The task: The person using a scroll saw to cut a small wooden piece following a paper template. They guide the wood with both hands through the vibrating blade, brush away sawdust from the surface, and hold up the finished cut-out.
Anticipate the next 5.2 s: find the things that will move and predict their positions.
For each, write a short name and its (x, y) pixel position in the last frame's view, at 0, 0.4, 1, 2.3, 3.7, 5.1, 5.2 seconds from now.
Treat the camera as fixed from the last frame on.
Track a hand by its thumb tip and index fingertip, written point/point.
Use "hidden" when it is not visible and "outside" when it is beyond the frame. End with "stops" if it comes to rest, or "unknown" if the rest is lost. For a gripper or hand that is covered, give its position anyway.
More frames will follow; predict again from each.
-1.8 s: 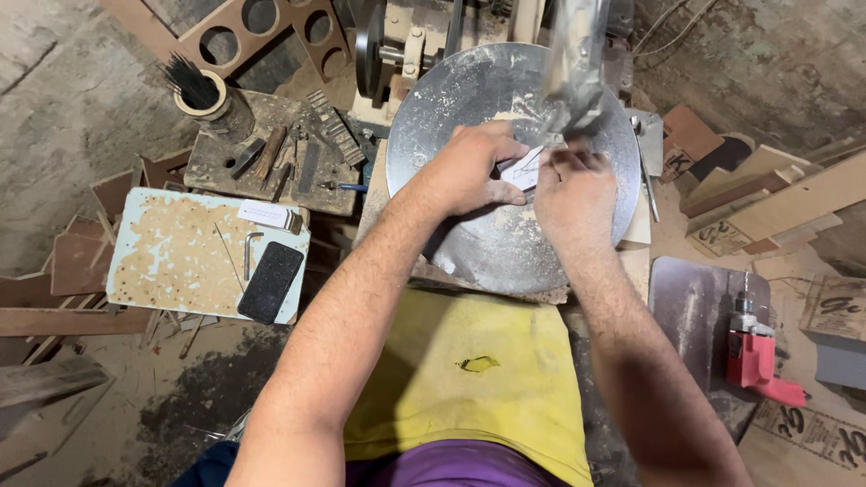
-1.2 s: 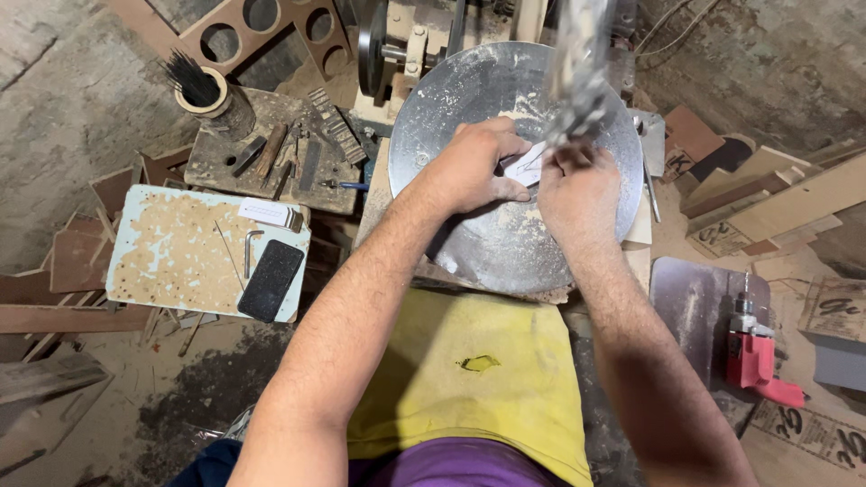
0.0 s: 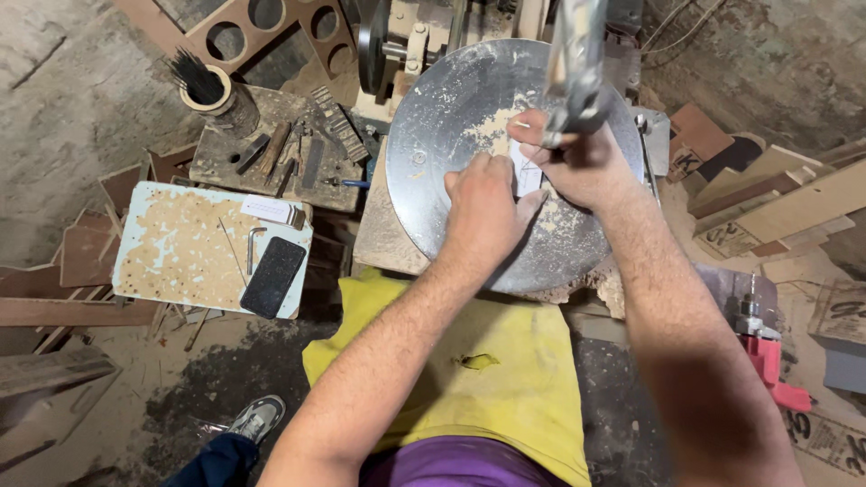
left hand: (541, 198)/(509, 182) (542, 203)/(511, 185) (528, 204)/(509, 182) (524, 205)/(521, 164) (540, 202)/(509, 186) (511, 202)/(513, 165) (511, 201)/(513, 164)
right hand: (525, 149)/(510, 131) (532, 160)/(517, 134) (544, 161)/(541, 146) (549, 162)/(559, 152) (528, 156)/(511, 132) (544, 174)/(545, 162) (543, 174)/(543, 156)

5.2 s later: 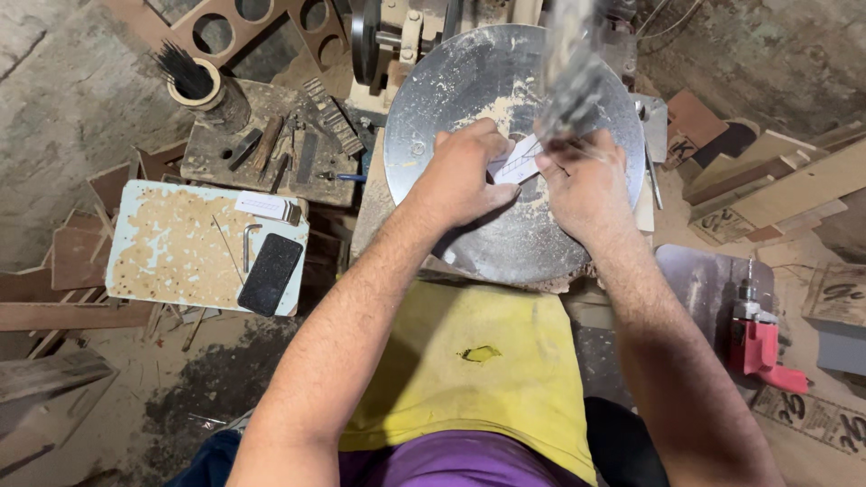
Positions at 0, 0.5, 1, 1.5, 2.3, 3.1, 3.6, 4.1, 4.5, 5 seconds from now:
left hand: (507, 191)/(509, 153) (510, 191)/(511, 157) (512, 190)/(507, 161) (532, 195)/(504, 175) (533, 200)/(504, 184) (507, 197)/(500, 168) (502, 193)/(502, 157) (504, 193)/(503, 158) (503, 189)/(503, 157) (528, 201)/(501, 182)
right hand: (539, 163)/(538, 145) (545, 163)/(562, 155) (542, 164)/(543, 150) (533, 148)/(507, 125) (540, 155)/(549, 120) (532, 163)/(531, 148) (536, 170)/(530, 142) (543, 168)/(557, 158) (539, 172)/(532, 138) (543, 163)/(519, 131)

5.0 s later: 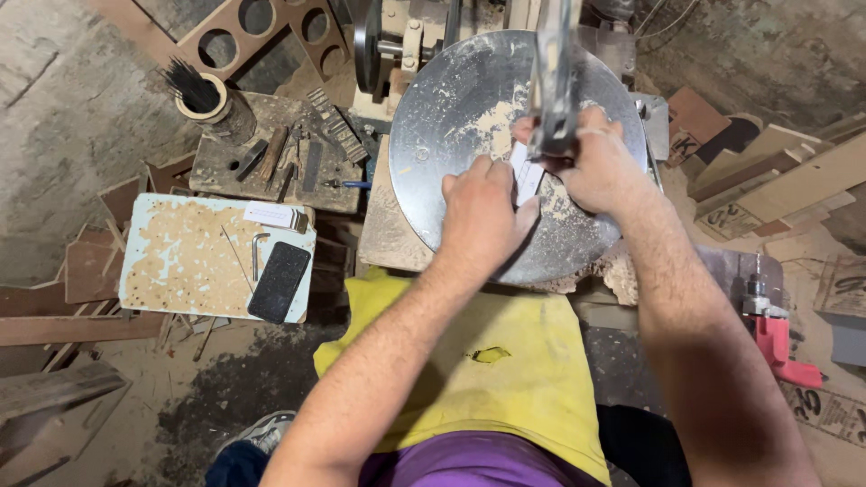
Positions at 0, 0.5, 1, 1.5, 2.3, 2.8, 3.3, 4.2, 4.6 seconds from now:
left hand: (535, 206)/(508, 188) (541, 209)/(511, 197) (536, 212)/(508, 194) (507, 207)/(494, 184) (503, 200)/(503, 167) (504, 196)/(504, 165) (518, 196)/(501, 179) (512, 198)/(508, 172) (541, 200)/(511, 187)
right hand: (549, 169)/(524, 138) (532, 161)/(503, 140) (533, 165)/(508, 145) (539, 179)/(526, 150) (532, 175)/(528, 136) (535, 170)/(527, 136) (543, 174)/(573, 128) (538, 185)/(547, 166) (569, 174)/(534, 149)

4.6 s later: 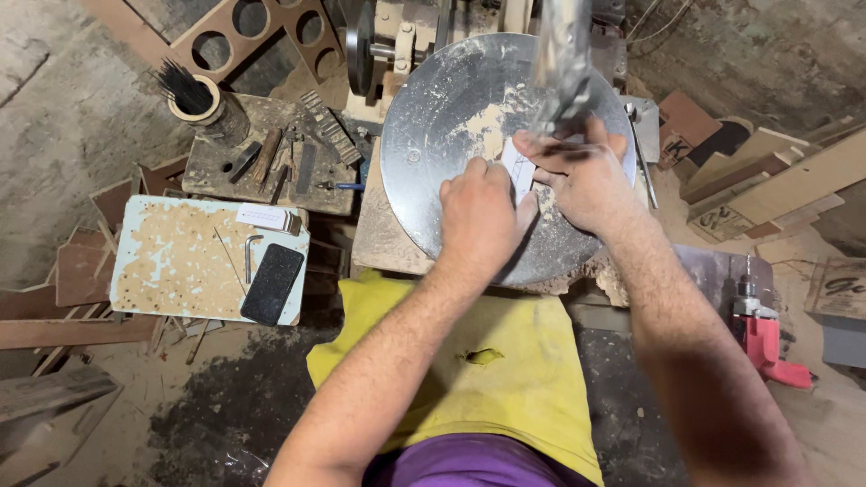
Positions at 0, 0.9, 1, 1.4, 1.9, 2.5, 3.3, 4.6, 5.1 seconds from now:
left hand: (530, 201)/(501, 188) (524, 209)/(499, 197) (521, 208)/(498, 192) (504, 206)/(490, 186) (494, 200)/(493, 166) (501, 195)/(498, 161) (505, 202)/(496, 173) (522, 213)/(495, 203) (511, 215)/(488, 196)
right hand: (559, 175)/(524, 150) (543, 186)/(524, 160) (546, 191)/(526, 171) (539, 190)/(524, 164) (536, 193)/(526, 168) (538, 190)/(523, 152) (526, 195)/(522, 159) (620, 164)/(628, 137) (599, 225)/(624, 176)

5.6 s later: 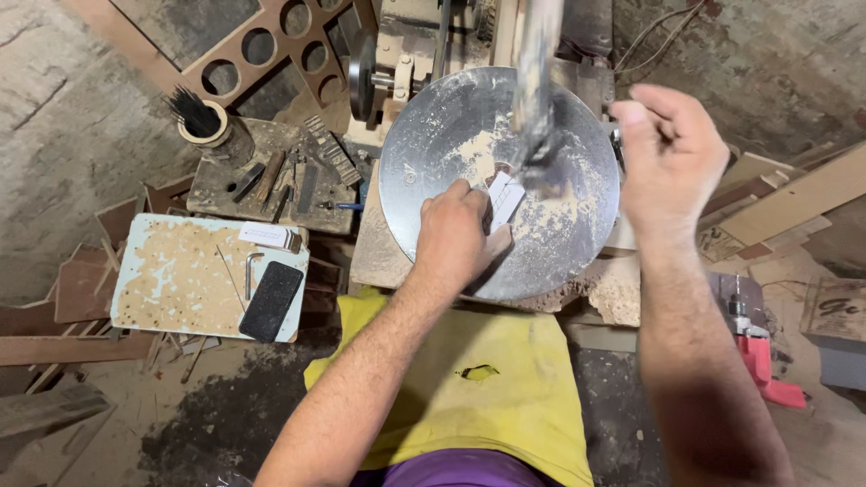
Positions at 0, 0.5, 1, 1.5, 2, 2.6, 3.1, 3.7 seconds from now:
wooden piece with white paper template: (503, 200) (499, 204) (507, 200) (513, 215) (513, 215) (513, 215) (506, 212) (525, 201)
scroll saw upper arm: (537, 87) (535, 36) (553, 68) (570, 63) (570, 55) (568, 56) (573, 77) (579, 36)
left hand: (505, 233)/(482, 216) (505, 232)/(482, 215) (535, 207)/(502, 163) (536, 180)/(521, 173) (530, 166)/(523, 165) (530, 178)/(519, 172) (527, 210)/(494, 171) (535, 219)/(508, 196)
right hand: (624, 112)/(636, 96) (526, 25)/(528, 42) (550, 216)/(550, 205) (524, 104)/(589, 72) (539, 103)/(591, 76) (537, 112)/(586, 90) (607, 112)/(604, 108) (674, 140)/(654, 150)

